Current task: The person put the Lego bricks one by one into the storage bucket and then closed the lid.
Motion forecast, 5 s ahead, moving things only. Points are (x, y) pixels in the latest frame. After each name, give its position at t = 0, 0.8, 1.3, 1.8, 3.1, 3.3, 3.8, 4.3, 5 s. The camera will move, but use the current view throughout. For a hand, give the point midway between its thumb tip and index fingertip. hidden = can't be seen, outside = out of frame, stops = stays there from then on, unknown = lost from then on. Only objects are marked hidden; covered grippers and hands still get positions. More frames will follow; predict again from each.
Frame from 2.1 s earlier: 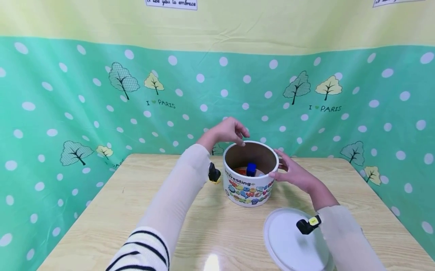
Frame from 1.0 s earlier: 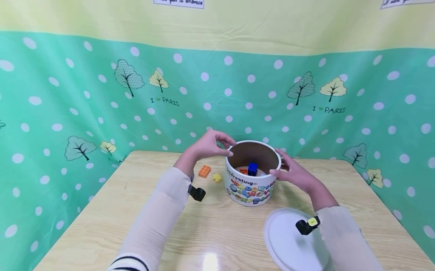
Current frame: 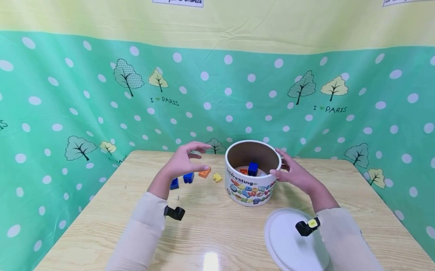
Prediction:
blue Lego brick: (175, 184) (175, 184) (175, 184) (175, 184) (173, 182) (174, 182) (179, 180) (188, 176) (205, 170)
left hand: (207, 158) (184, 168) (172, 174) (164, 177) (170, 184) (171, 184) (176, 181) (184, 178) (202, 171)

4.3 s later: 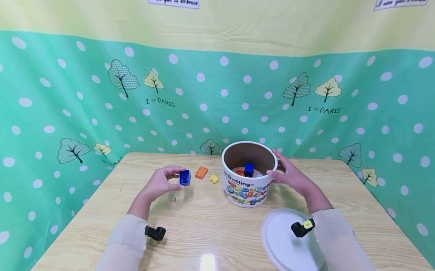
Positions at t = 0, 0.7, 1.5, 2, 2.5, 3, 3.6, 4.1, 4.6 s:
blue Lego brick: (185, 178) (202, 171) (220, 157) (233, 149) (242, 142) (248, 141) hidden hidden hidden
left hand: (181, 179) (199, 173) (219, 158) (231, 149) (240, 143) (245, 140) (245, 143) (239, 143) (228, 149)

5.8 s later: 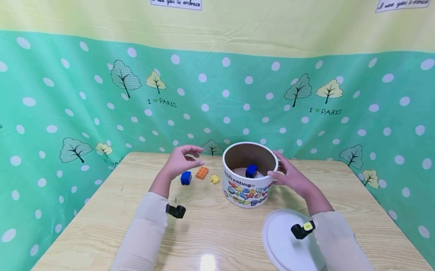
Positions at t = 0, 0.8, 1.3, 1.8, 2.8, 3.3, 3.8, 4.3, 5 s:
blue Lego brick: (186, 178) (186, 178) (186, 178) (187, 177) (195, 170) (204, 163) (214, 155) (227, 150) (247, 141)
left hand: (201, 157) (185, 170) (182, 176) (183, 178) (192, 171) (200, 164) (210, 156) (224, 151) (245, 140)

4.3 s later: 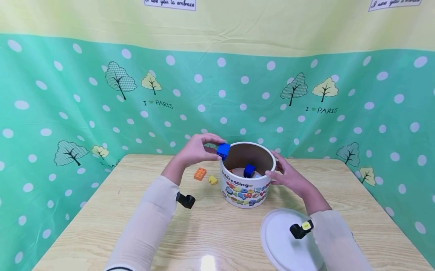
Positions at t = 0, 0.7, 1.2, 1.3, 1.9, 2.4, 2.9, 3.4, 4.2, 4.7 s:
blue Lego brick: (224, 151) (244, 141) (246, 141) (246, 142) (252, 175) stops
left hand: (221, 151) (241, 140) (245, 140) (245, 140) (247, 139) (236, 138) (225, 145) (214, 153) (198, 162) (194, 169)

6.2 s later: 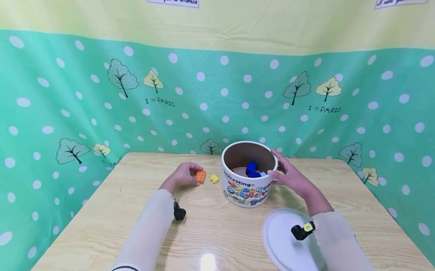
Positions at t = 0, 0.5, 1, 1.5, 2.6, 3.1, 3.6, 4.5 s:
orange Lego brick: (200, 176) (198, 176) (198, 174) (202, 169) (213, 155) (225, 149) (237, 146) (246, 149)
left hand: (198, 179) (196, 179) (197, 175) (200, 171) (211, 158) (223, 151) (236, 148) (246, 145)

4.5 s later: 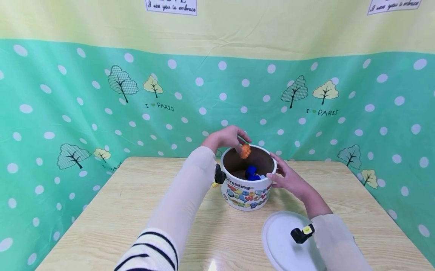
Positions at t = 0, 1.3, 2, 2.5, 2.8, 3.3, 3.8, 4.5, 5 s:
orange Lego brick: (245, 151) (238, 175) stops
small yellow Lego brick: (214, 184) (214, 184) (214, 184) (214, 184) (214, 184) (213, 181) (211, 182) (207, 174) (212, 161)
left hand: (245, 148) (228, 152) (212, 162) (211, 171) (212, 177) (215, 184) (212, 184) (207, 176) (212, 164)

